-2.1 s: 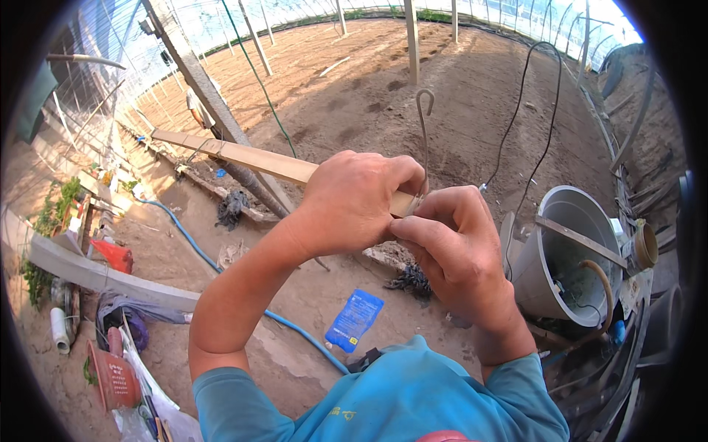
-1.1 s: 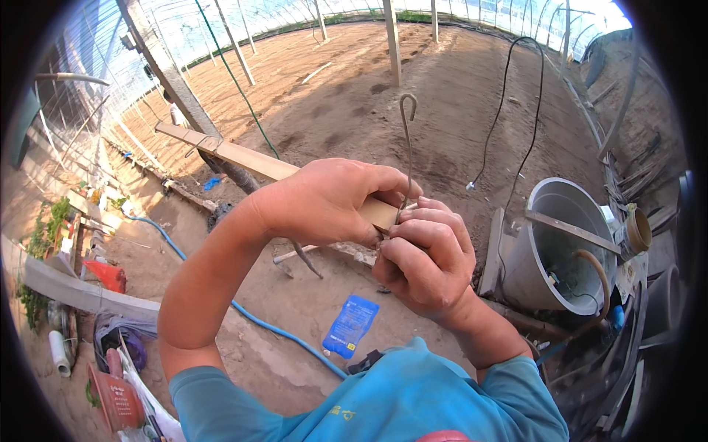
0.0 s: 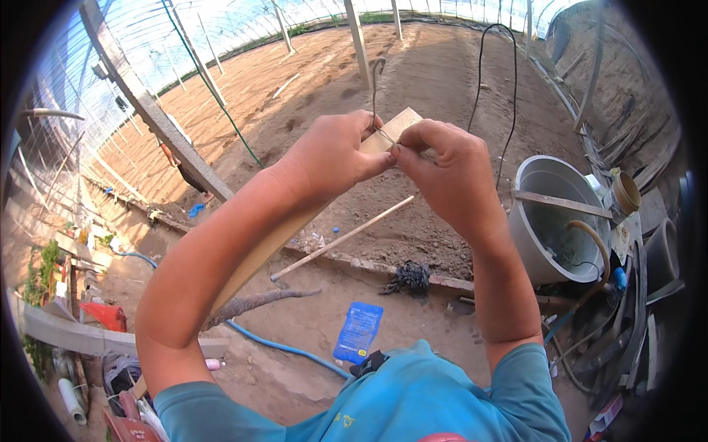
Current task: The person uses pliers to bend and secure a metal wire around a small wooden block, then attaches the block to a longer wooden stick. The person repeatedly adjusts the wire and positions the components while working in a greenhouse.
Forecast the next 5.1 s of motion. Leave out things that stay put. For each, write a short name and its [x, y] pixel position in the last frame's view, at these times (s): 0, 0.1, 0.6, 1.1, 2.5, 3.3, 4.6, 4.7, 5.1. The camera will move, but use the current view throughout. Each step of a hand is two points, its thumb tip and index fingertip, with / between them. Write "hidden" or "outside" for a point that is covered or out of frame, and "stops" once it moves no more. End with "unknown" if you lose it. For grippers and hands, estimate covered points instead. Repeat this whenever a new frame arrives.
long wooden slat with hooked metal rod: [263, 252] [262, 255] [302, 261] [348, 267] [354, 282] [218, 369] [184, 316] [189, 330] [202, 365]
thin metal tie wire: [387, 137] [385, 136] [390, 142] [400, 144] [407, 163] hidden hidden hidden hidden
left hand: [396, 159]/[375, 133] [393, 158]/[372, 131] [387, 139]/[382, 139] [394, 131]/[393, 149] [403, 150]/[409, 165] [302, 140]/[317, 140] [336, 209]/[358, 217] [323, 231]/[347, 238] [362, 325]/[376, 325]
right hand: [402, 150]/[410, 149] [400, 147]/[406, 145] [404, 149]/[408, 149] [412, 154]/[418, 151] [416, 171]/[415, 169] [325, 142]/[326, 132] outside outside outside

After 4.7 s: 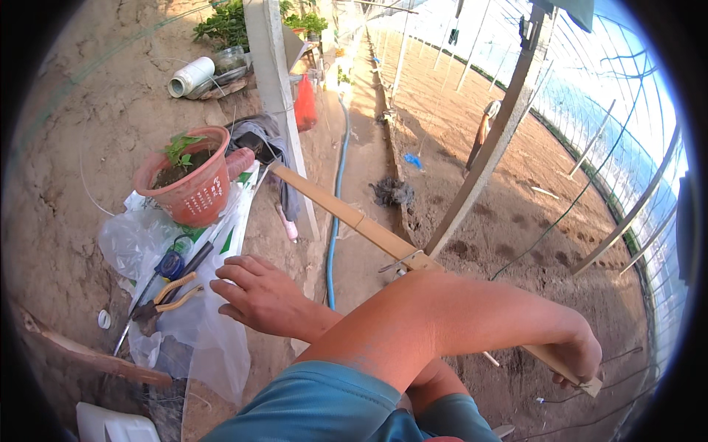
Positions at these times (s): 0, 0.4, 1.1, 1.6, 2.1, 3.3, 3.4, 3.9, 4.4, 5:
long wooden slat with hooked metal rod: [404, 251] [379, 280] [365, 287] [506, 346] [546, 365] [541, 385] [537, 386] [541, 386] stops
yellow-handled pliers: [166, 301] [158, 302] [154, 293] [403, 356] [461, 415] [476, 409] [469, 427] [463, 441] stops
thin metal tie wire: hidden hidden hidden hidden [585, 402] [577, 414] stops
left hand: [569, 364]/[561, 376] [533, 420]/[520, 424] [535, 416]/[522, 415] [583, 389]/[571, 388] [593, 399]/[584, 397] [585, 413]/[575, 409] stops
right hand: [222, 314]/[209, 288] [181, 332]/[168, 307] [198, 309]/[200, 293] [393, 372]/[393, 375] [450, 423]/[445, 427] [462, 424]/[458, 426] [459, 439]/[453, 440] outside stops

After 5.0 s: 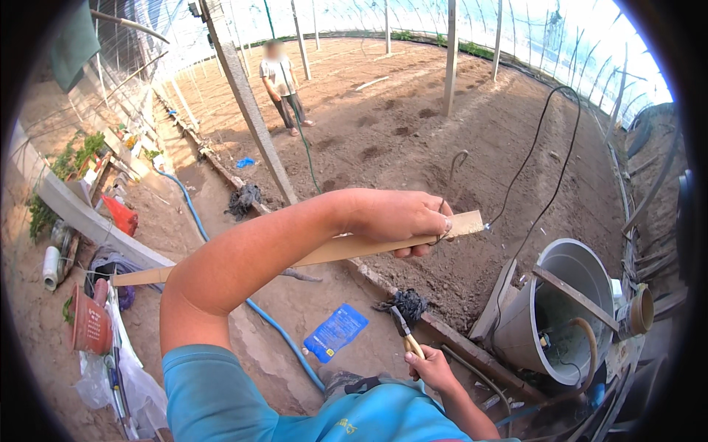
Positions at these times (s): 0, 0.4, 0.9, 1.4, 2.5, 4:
long wooden slat with hooked metal rod: [326, 252] [330, 250] [335, 250] [333, 248] [333, 249] [341, 246]
yellow-handled pliers: [409, 337] [411, 336] [401, 275] [406, 321] [419, 337] [464, 315]
right hand: [405, 354]/[406, 359] [406, 351]/[407, 355] [397, 285]/[399, 294] [401, 334]/[405, 342] [412, 352]/[414, 358] [444, 338]/[456, 320]

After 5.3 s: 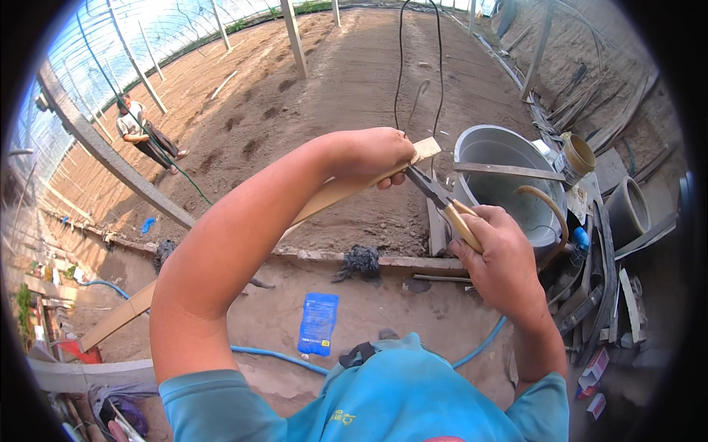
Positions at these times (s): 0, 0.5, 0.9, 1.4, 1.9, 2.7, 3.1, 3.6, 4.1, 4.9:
long wooden slat with hooked metal rod: [315, 202] [320, 199] [271, 246] [128, 262] [138, 243] [302, 183] [303, 180] [299, 187] [276, 203] [255, 208]
yellow-handled pliers: [448, 209] [453, 217] [443, 209] [445, 202] [455, 209] [450, 204] [446, 206] [431, 230] [423, 175] [355, 140]
thin metal tie wire: [410, 160] [417, 161] [410, 154] [412, 151] [420, 156] [414, 152] [414, 154] [400, 159] [366, 154] [343, 158]
left hand: [407, 158]/[399, 172] [412, 170]/[407, 168] [398, 170]/[386, 149] [401, 166]/[398, 139] [400, 173]/[408, 143] [389, 181]/[399, 142] [388, 182]/[398, 143] [382, 188]/[394, 148] [362, 185]/[369, 139] [342, 180]/[346, 136]
right hand: [458, 247]/[462, 218] [456, 250]/[471, 240] [446, 244]/[458, 234] [449, 239]/[461, 225] [461, 240]/[471, 234] [467, 238]/[471, 237] [463, 240]/[468, 238] [430, 264]/[441, 244] [373, 205]/[387, 195] [348, 173]/[359, 161]

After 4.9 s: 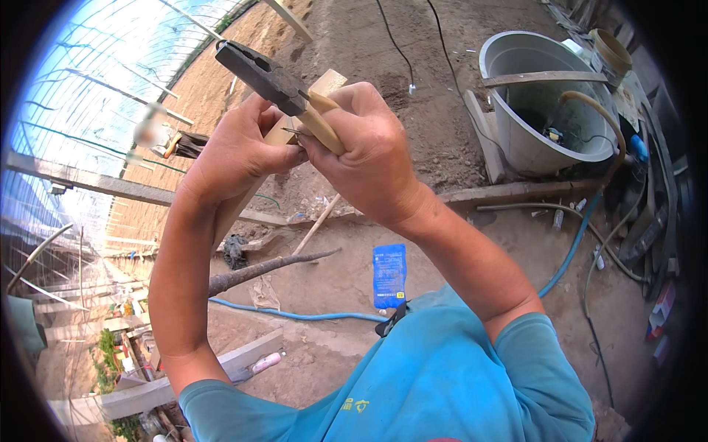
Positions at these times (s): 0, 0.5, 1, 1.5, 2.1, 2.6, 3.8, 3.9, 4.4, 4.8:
long wooden slat with hooked metal rod: [229, 214] [221, 226] [221, 222] [220, 223] [217, 234] [217, 235] [222, 225] [222, 225] [214, 237] [220, 232]
yellow-handled pliers: [299, 105] [334, 101] [334, 108] [337, 90] [326, 95] [329, 98] [329, 143] [330, 144] [306, 193] [361, 122]
thin metal tie wire: [294, 130] [281, 114] [282, 106] [283, 111] [270, 130] [270, 143] [290, 151] [288, 150] [280, 160] [300, 153]
left hand: [306, 153]/[304, 100] [294, 164]/[285, 109] [295, 155]/[286, 103] [296, 157]/[285, 104] [295, 170]/[280, 109] [297, 177]/[281, 115] [276, 128]/[286, 134] [276, 128]/[285, 134] [282, 147]/[284, 139] [280, 146]/[282, 139]
right hand: [307, 143]/[312, 126] [315, 140]/[322, 137] [308, 154]/[317, 147] [311, 141]/[322, 139] [300, 150]/[310, 150] [297, 162]/[304, 157] [293, 178]/[298, 171] [292, 178]/[297, 171] [298, 193]/[294, 190] [304, 179]/[311, 157]

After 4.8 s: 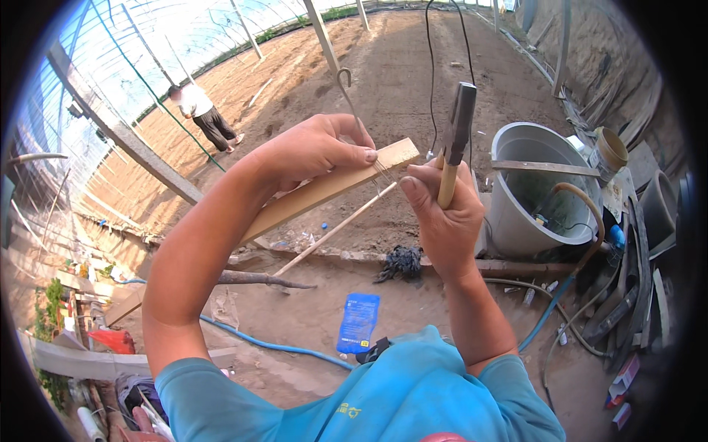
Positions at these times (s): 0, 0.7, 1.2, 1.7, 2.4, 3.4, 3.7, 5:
long wooden slat with hooked metal rod: [279, 211] [279, 206] [280, 200] [270, 209] [272, 209] [301, 167] [309, 163] [299, 169]
yellow-handled pliers: [452, 160] [422, 156] [416, 152] [384, 176] [441, 194] [433, 172] [427, 159] [429, 148]
thin metal tie wire: [382, 169] [372, 174] [374, 167] [361, 189] [367, 165] [389, 123] [395, 117] [389, 112]
left hand: [372, 157]/[367, 153] [369, 154]/[365, 148] [371, 155]/[364, 145] [373, 159]/[368, 148] [366, 156]/[360, 149] [382, 114]/[375, 110] [389, 113]/[382, 108] [383, 116]/[377, 112]
right hand: [396, 186]/[406, 172] [374, 183]/[378, 186] [372, 177]/[377, 176] [368, 192]/[378, 180] [419, 223]/[431, 211] [443, 206]/[448, 179] [442, 194]/[448, 170] [434, 172]/[457, 168]

